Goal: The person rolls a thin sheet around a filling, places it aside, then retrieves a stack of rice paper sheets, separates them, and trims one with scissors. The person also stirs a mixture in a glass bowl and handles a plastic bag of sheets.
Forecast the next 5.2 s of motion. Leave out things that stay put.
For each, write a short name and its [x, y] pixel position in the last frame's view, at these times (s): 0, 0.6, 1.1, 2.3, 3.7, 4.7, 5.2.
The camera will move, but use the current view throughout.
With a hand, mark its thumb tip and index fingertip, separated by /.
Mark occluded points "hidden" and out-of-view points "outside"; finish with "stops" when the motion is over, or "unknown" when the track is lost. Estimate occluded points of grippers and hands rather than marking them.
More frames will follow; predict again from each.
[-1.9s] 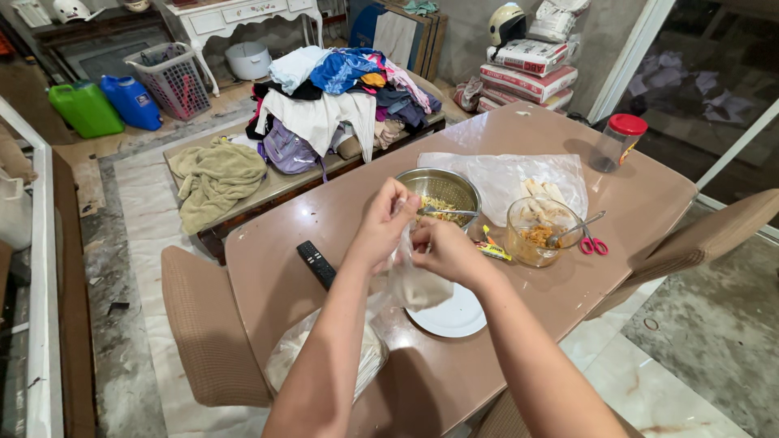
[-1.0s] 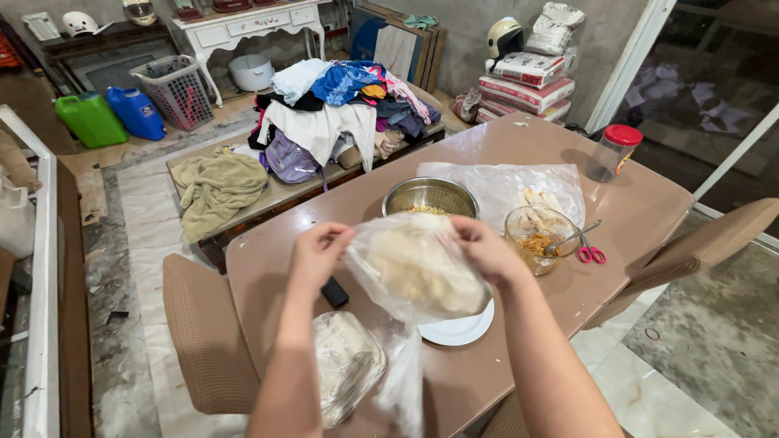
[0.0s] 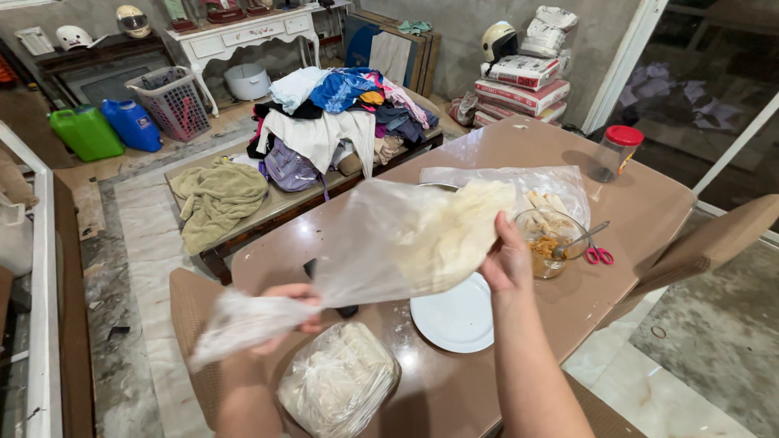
clear knotted plastic bag: [365, 249] [313, 246] [326, 258] [339, 289] stops
stack of round rice paper sheets: [453, 236] [487, 201] [470, 201] [543, 280] [547, 308] [533, 328] [571, 334]
left hand: [308, 306]/[314, 296] [220, 302]/[237, 294] [276, 295]/[272, 296] [426, 250]/[435, 241] [436, 309]/[418, 282] [422, 320]/[417, 318] [438, 297]/[416, 289]
right hand: [500, 213]/[488, 200] [535, 205]/[517, 191] [489, 184]/[471, 180] [468, 224]/[445, 227] [494, 283]/[478, 266] [482, 279]/[482, 275] [476, 278]/[468, 270]

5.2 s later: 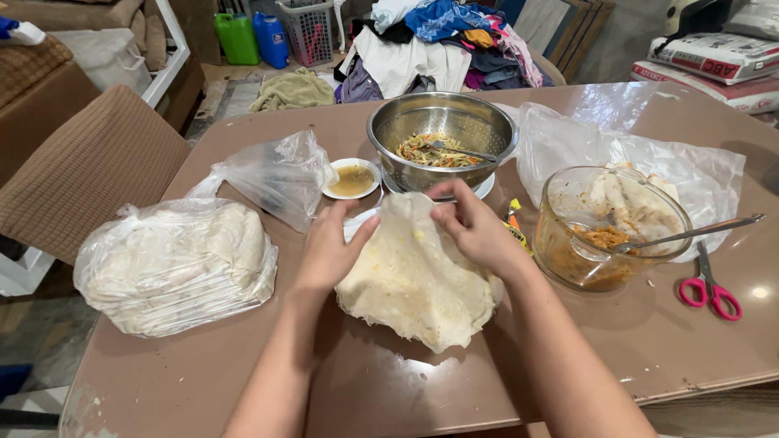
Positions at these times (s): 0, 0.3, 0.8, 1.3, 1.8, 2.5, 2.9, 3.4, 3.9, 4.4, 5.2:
stack of round rice paper sheets: [417, 292] [417, 292] [417, 292] [417, 292] [417, 292] [417, 292] [417, 292] [417, 292] [417, 292] [433, 286] [427, 285]
rice paper sheet with yellow spots: [411, 262] [385, 215] [372, 154] [397, 186] [406, 189] [430, 185] [367, 184] [305, 170] [286, 180] stops
left hand: [373, 223]/[353, 204] [320, 196]/[335, 183] [310, 152]/[310, 129] [338, 154]/[339, 140] [349, 157]/[354, 151] [398, 155]/[402, 153] [382, 197]/[357, 162] [276, 157]/[261, 132] [341, 230]/[337, 216] [388, 294]/[379, 272] [352, 265]/[345, 256]
right hand: [433, 214]/[431, 200] [398, 142]/[381, 131] [447, 110]/[439, 102] [473, 128]/[469, 123] [475, 142]/[470, 134] [469, 140]/[459, 129] [394, 155]/[374, 144] [399, 152]/[376, 144] [422, 213]/[418, 209] [419, 258]/[421, 254] [426, 257]/[425, 255]

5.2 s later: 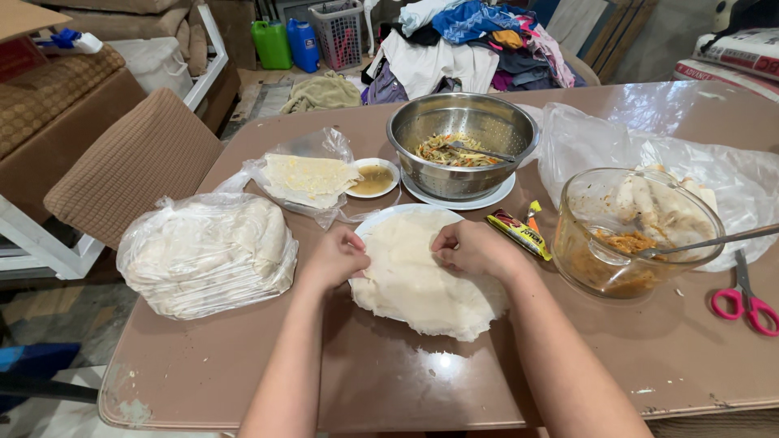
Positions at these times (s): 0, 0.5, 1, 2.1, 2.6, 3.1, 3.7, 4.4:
thin rice paper sheet: hidden hidden [424, 267] [478, 240] [528, 211] [476, 251] [440, 237] hidden
left hand: [368, 262]/[361, 252] [365, 259]/[376, 253] [401, 232]/[413, 229] [380, 251]/[392, 241] [380, 252]/[393, 242] [439, 257]/[435, 202] [401, 209]/[418, 189] [422, 269]/[434, 205]
right hand: [440, 256]/[440, 254] [444, 257]/[440, 254] [411, 263]/[430, 264] [514, 216]/[503, 198] [569, 163]/[551, 139] [495, 192]/[479, 174] [533, 245]/[524, 225] [601, 237]/[602, 203]

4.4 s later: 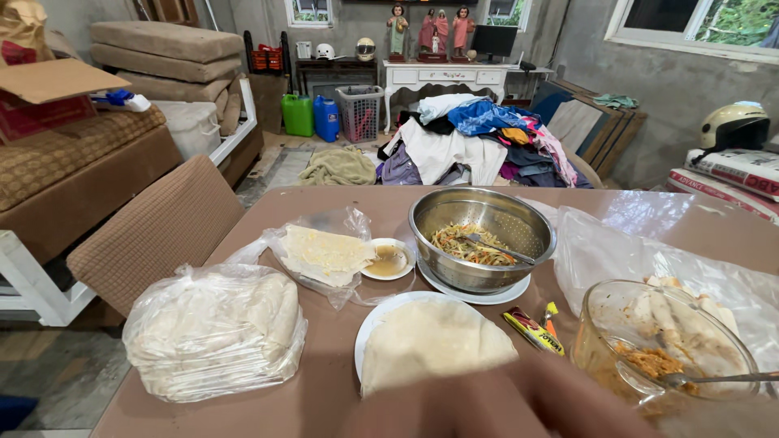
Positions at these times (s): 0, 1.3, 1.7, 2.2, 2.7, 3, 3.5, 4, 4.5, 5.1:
stack of round rice paper sheets: [432, 347] [436, 372] [438, 351] [451, 332] [458, 305] [450, 332] [435, 351] [428, 359] [422, 360] [429, 388]
thin rice paper sheet: hidden hidden hidden hidden hidden hidden hidden hidden [423, 358] [437, 339]
left hand: [486, 434]/[499, 364] [381, 304]/[374, 289] [377, 332]/[361, 328] [373, 318]/[366, 321] [405, 300]/[376, 266] [386, 308]/[389, 273] [385, 301]/[393, 279] [382, 323]/[389, 307] [418, 422]/[426, 391] [418, 327]/[415, 324]
right hand: [646, 383]/[643, 344] [469, 362]/[470, 342] [447, 404]/[437, 380] [480, 309]/[476, 308] [469, 256]/[461, 253] [486, 248]/[480, 250] [498, 292]/[492, 292] [488, 331]/[483, 313] [489, 395]/[478, 370] [472, 365]/[481, 350]

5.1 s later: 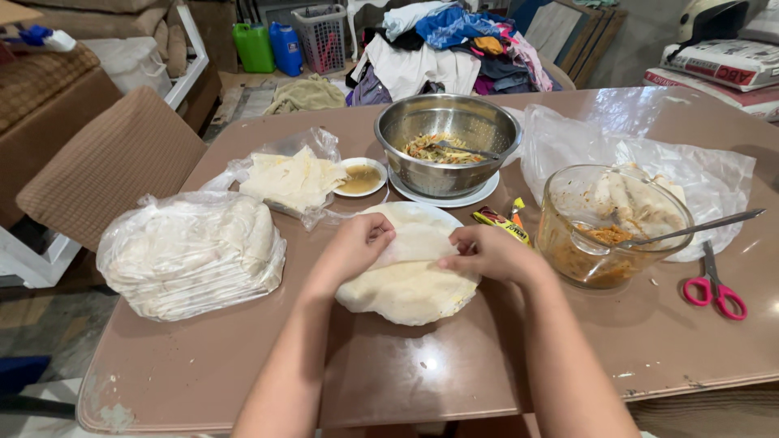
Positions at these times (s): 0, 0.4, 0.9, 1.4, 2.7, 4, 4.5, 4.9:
stack of round rice paper sheets: [407, 286] [404, 274] [407, 272] [405, 269] [402, 263] [406, 269] [426, 279] [432, 273]
thin rice paper sheet: [411, 242] [390, 208] [347, 206] [320, 223] [292, 179] stops
left hand: [393, 234]/[390, 233] [364, 187]/[364, 181] [328, 140]/[329, 126] [344, 164]/[329, 142] [356, 222]/[352, 205] [411, 223]/[419, 206] [466, 253]/[484, 232] [468, 218]/[455, 208]
right hand: [446, 263]/[454, 250] [428, 197]/[434, 193] [433, 217]/[433, 205] [472, 251]/[478, 248] [466, 262]/[478, 258] [463, 244]/[470, 248] [480, 255]/[485, 231] [469, 275]/[476, 250]

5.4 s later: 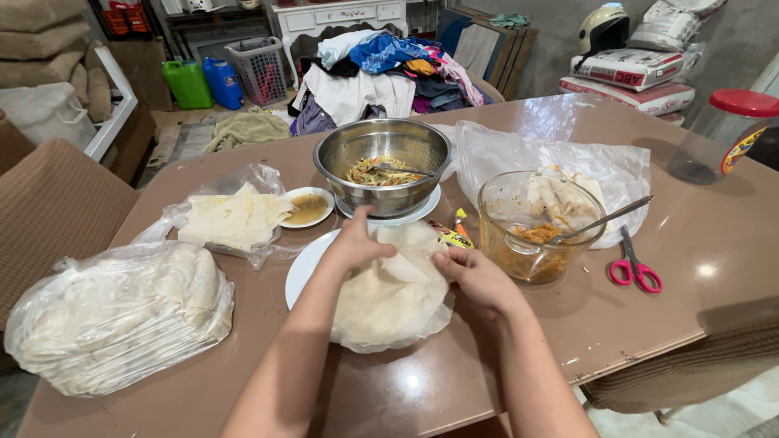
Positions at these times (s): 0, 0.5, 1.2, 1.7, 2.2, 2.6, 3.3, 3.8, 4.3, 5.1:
stack of round rice paper sheets: [385, 304] [345, 287] [385, 307] stops
rice paper sheet with dark specks: [408, 270] [436, 242] [449, 208] [487, 213] [465, 223] [383, 258] [381, 295] [378, 276] [365, 256] [355, 192]
pink-handled scissors: [632, 264] [632, 264] [632, 264] [632, 264] [632, 264] [632, 264] [632, 264] [628, 253] [627, 247] [614, 278]
left hand: [392, 254]/[374, 207] [316, 241]/[334, 212] [382, 211]/[408, 215] [474, 187]/[483, 77] [424, 211]/[417, 116] [322, 253]/[335, 234] [351, 267]/[366, 247] [342, 264]/[353, 234] [335, 219]/[366, 188] [330, 166]/[363, 135]
right hand: [435, 257]/[425, 266] [474, 198]/[453, 187] [506, 170]/[472, 154] [584, 241]/[564, 235] [536, 234]/[540, 187] [447, 237]/[437, 197] [506, 284]/[504, 264] [607, 270]/[626, 269] [612, 264]/[632, 260] [598, 282]/[632, 292]

